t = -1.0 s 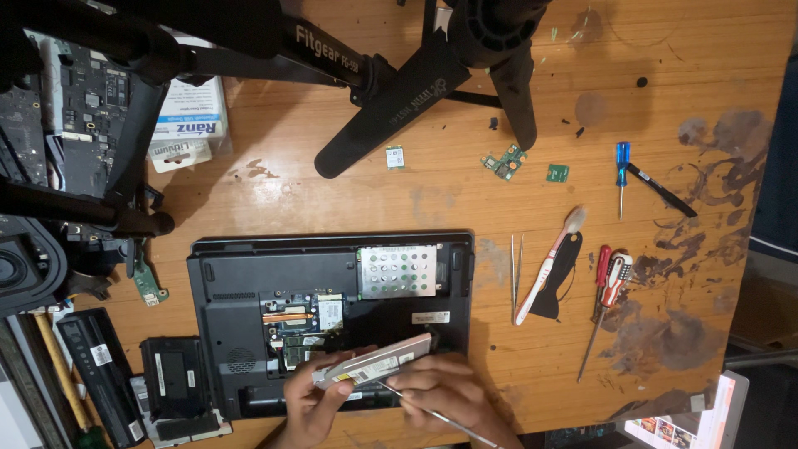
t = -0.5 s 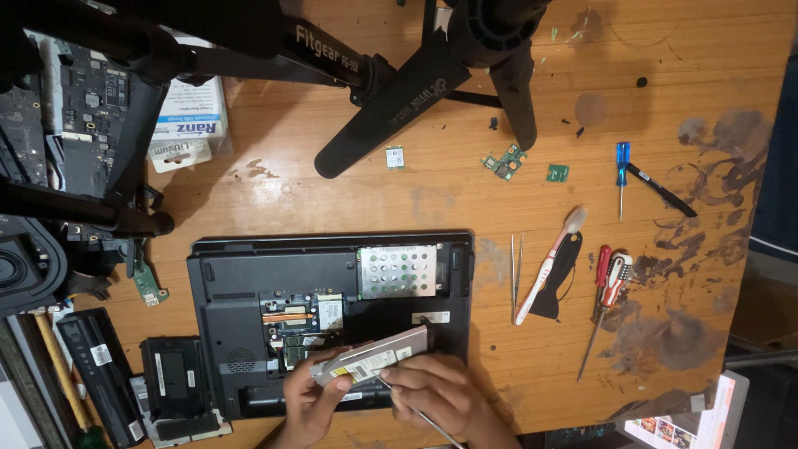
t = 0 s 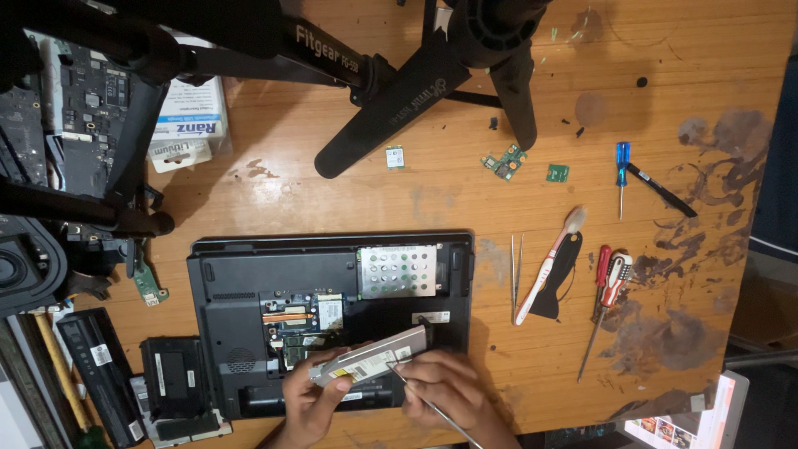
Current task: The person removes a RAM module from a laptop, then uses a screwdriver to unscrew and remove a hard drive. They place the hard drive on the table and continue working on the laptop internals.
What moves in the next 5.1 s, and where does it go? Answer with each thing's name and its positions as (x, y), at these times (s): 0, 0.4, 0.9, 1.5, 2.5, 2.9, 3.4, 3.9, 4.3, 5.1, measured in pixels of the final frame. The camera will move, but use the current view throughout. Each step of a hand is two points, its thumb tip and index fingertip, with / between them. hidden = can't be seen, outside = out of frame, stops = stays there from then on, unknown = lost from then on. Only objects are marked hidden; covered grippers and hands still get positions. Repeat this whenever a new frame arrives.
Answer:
silver optical disc drive: (370, 358) (371, 358) (372, 358) (374, 359) (385, 359) (385, 358) (385, 359) (385, 359) (385, 367) (380, 367)
thin metal pry tool: (436, 410) (425, 413) (431, 414) (433, 415) (425, 426) (438, 409) (433, 409) (434, 417) (453, 415) (450, 416)
left hand: (344, 382)/(350, 354) (345, 379)/(346, 352) (347, 382)/(351, 355) (347, 382)/(351, 354) (366, 386)/(360, 349) (366, 385)/(361, 349) (366, 384)/(364, 351) (365, 383)/(363, 351) (372, 388)/(366, 361) (373, 380)/(358, 357)
right hand: (404, 387)/(409, 379) (393, 394)/(403, 384) (397, 387)/(407, 386) (399, 383)/(409, 386) (392, 394)/(403, 395) (411, 389)/(421, 385) (410, 389)/(420, 390) (403, 386)/(416, 389) (423, 400)/(440, 397) (423, 403)/(431, 393)

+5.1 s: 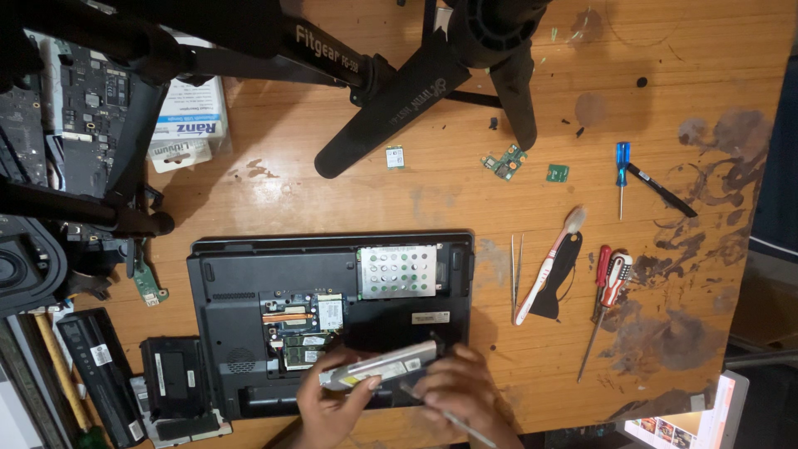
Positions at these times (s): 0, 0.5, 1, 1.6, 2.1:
silver optical disc drive: (380, 367) (375, 354) (386, 357) (515, 339) (520, 337)
thin metal pry tool: (450, 417) (480, 378) (473, 395) (583, 398) (590, 353)
left hand: (373, 380)/(358, 357) (354, 374)/(346, 349) (340, 376)/(322, 317) (316, 413)/(352, 345) (307, 418)/(347, 349)
right hand: (423, 403)/(431, 393) (453, 364)/(457, 344) (452, 358)/(445, 348) (542, 365)/(545, 347) (546, 342)/(552, 322)

